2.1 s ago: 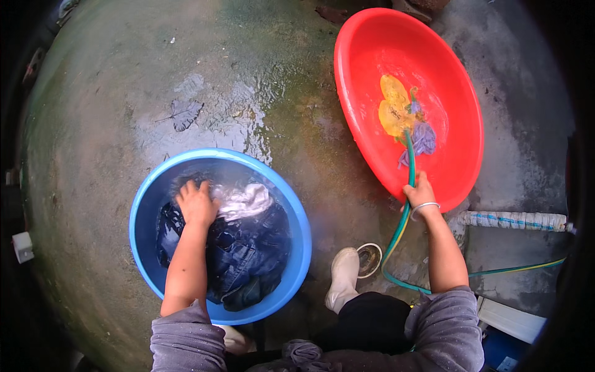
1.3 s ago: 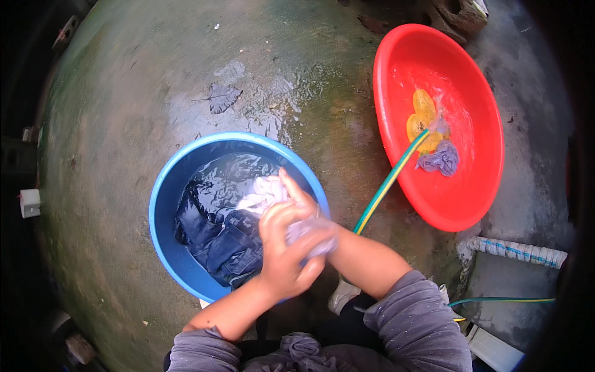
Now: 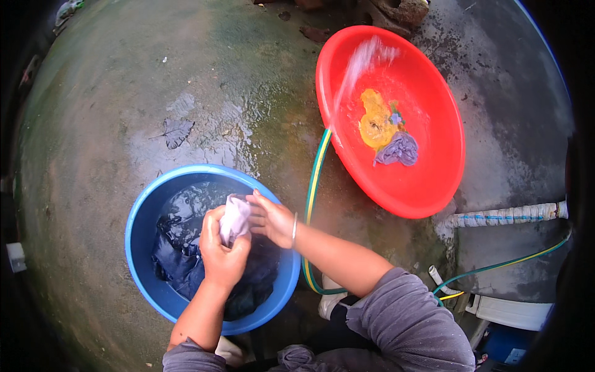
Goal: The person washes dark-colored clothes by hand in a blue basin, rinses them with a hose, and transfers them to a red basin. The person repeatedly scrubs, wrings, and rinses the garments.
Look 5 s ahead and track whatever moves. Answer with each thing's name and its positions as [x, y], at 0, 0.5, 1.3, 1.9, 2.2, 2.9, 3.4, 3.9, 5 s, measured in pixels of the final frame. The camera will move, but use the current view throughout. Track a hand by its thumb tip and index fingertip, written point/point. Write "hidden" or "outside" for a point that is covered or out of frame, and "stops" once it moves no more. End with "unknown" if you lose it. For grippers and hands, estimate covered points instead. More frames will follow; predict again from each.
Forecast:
small pale pink cloth: [235, 219] [231, 221] [223, 210] [257, 221] [219, 214] [223, 207] [233, 220] [223, 231] [397, 127]
left hand: [243, 238]/[235, 213] [221, 197]/[213, 195] [209, 217]/[204, 205] [286, 258]/[285, 242] [195, 186]/[193, 191] [273, 221]/[261, 208] [225, 220]/[219, 205] [203, 219]/[206, 204] [254, 232]/[246, 218]
right hand: [255, 190]/[242, 201] [237, 210]/[231, 206] [247, 207]/[254, 202] [242, 188]/[228, 209] [229, 210]/[223, 199] [241, 197]/[228, 200] [251, 196]/[243, 204] [223, 204]/[211, 207] [429, 131]/[418, 132]

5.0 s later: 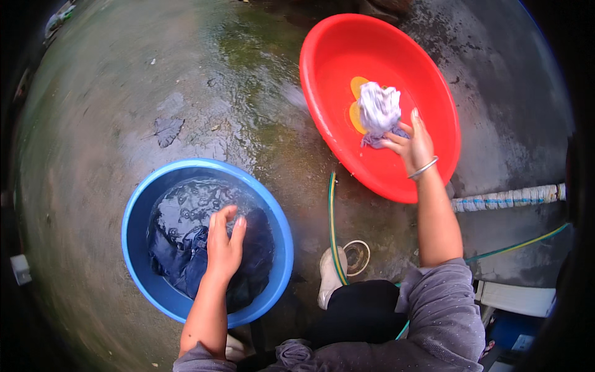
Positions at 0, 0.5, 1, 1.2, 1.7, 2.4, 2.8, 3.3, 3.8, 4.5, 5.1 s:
green and yellow garden hose: [332, 228] [334, 237] [359, 250] [431, 262] [453, 194] [412, 164] [391, 165] [398, 168] [372, 151] [379, 155] [366, 133]
navy blue garment: [191, 256] [191, 256] [191, 256] [191, 256] [191, 256] [191, 256] [191, 256] [191, 256] [191, 256] [191, 256] [194, 239]
left hand: [242, 223]/[234, 210] [239, 242]/[237, 234] [236, 245]/[236, 239] stops
right hand: [414, 110]/[405, 114] [330, 268]/[340, 266] [361, 284]/[361, 287] [430, 287]/[428, 292] [453, 198]/[448, 209] [409, 161]/[411, 170] [389, 165]/[392, 173] [397, 168]/[399, 177] [374, 153]/[377, 162] [384, 155]/[387, 164] [375, 132]/[382, 141]

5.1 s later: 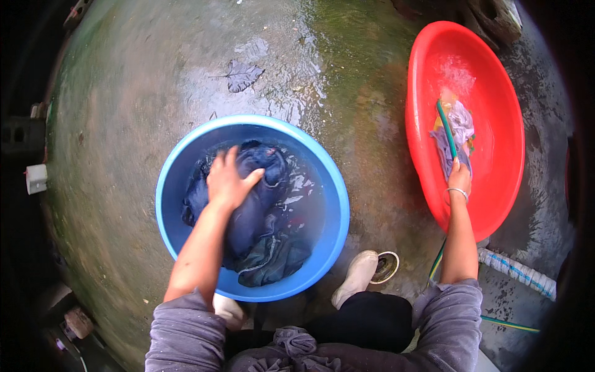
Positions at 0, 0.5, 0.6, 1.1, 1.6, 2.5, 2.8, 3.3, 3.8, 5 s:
green and yellow garden hose: [456, 160] [449, 166] [449, 167] [454, 178] [449, 181] [449, 213] [436, 183] [438, 191] [432, 170] [447, 171]
navy blue garment: [240, 195] [239, 204] [243, 199] [225, 213] [242, 183] [255, 191] [247, 194] [249, 205] stops
left hand: [259, 173]/[235, 147] [290, 203]/[282, 186] [259, 219]/[247, 198] [278, 253]/[280, 221] [272, 157]/[253, 144] [277, 177]/[266, 159] [277, 181]/[266, 157] [369, 255]/[379, 239] [359, 260]/[367, 243] [354, 257]/[363, 245]
right hand: [456, 159]/[457, 169] [450, 162]/[450, 172] [450, 164]/[450, 175] [453, 177]/[452, 186] [445, 178]/[449, 173] [445, 210]/[455, 204] [435, 170]/[444, 165] [440, 172]/[443, 169] [432, 155]/[434, 151] [451, 150]/[451, 148]

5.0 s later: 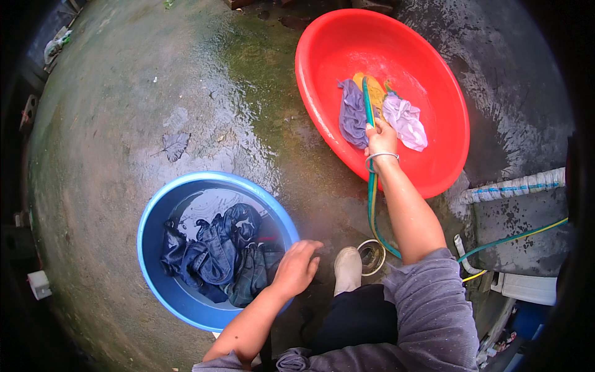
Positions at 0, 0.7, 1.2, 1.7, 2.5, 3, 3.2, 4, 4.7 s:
green and yellow garden hose: [372, 144] [381, 147] [381, 148] [386, 141] [382, 147] [379, 146] [382, 147] [381, 149] [370, 161]
navy blue garment: [210, 253] [219, 251] [228, 285] [225, 259] [225, 273] [215, 262] [213, 260] [201, 270] [222, 258]
left hand: [317, 259]/[320, 246] [201, 234]/[172, 228] [229, 338]/[222, 317] [242, 257]/[225, 234] [219, 296]/[207, 286] [266, 249]/[257, 220] [257, 231]/[251, 214] [240, 291]/[213, 255] [236, 249]/[220, 221]
right hand: [365, 124]/[367, 122] [370, 130]/[372, 126] [371, 129]/[372, 127] [377, 134]/[378, 128] [370, 129]/[371, 127] [369, 136]/[371, 130] [370, 136]/[372, 131] [368, 133]/[371, 129] [358, 141]/[368, 131]

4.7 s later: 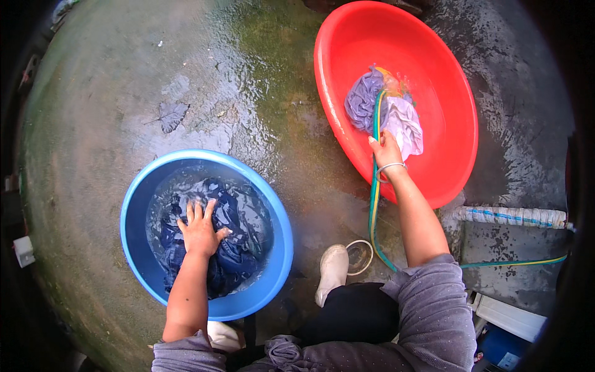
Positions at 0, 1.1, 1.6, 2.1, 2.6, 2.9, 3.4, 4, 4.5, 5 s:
green and yellow garden hose: [377, 163] [370, 187] [365, 192] [343, 177] [334, 177] stops
navy blue garment: [209, 240] [194, 244] [194, 244] [194, 244] [194, 254] [189, 257] [173, 230] stops
dark green plaid garment: [246, 219] [246, 219] [246, 219] [246, 219] [237, 213] [229, 219] [203, 277] [241, 228] [201, 241] [235, 227]
left hand: [226, 232]/[212, 201] [235, 235]/[233, 208] [233, 233]/[232, 207] [236, 233]/[235, 209] [191, 255]/[191, 240] [169, 241]/[166, 226] [199, 284]/[199, 266] [235, 211]/[230, 197] [197, 250]/[189, 236] [235, 254]/[238, 238]
right hand: [368, 140]/[380, 131] [380, 217]/[395, 209] [354, 198]/[364, 202] [330, 188]/[335, 195] [244, 214]/[262, 189] [230, 216]/[236, 212] [241, 300]/[216, 290] [251, 223]/[259, 208] [219, 252]/[222, 230] [244, 262]/[254, 244]

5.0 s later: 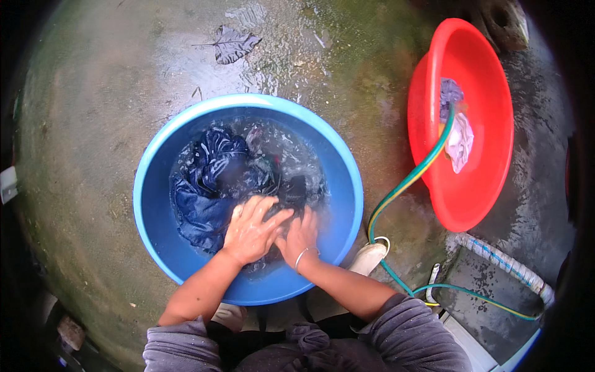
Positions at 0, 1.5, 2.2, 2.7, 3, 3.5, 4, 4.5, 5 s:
dark green plaid garment: [284, 200] [287, 200] [276, 351] [276, 260] [282, 277] outside [234, 239] [250, 243] [241, 296]
left hand: [280, 232]/[289, 215] [292, 168]/[290, 153] [216, 348]/[190, 339] [220, 290]/[223, 266] [273, 279]/[270, 246] [94, 311]/[77, 278] [145, 259]/[146, 243] [176, 235]/[155, 204] [112, 289]/[105, 274]
right hand: [278, 238]/[293, 220] [291, 182]/[295, 171] [380, 328]/[358, 297] [348, 270]/[336, 263] [333, 331]/[321, 312] [492, 343]/[519, 320] [376, 216]/[376, 183] [376, 223]/[392, 219] [444, 222]/[444, 203]

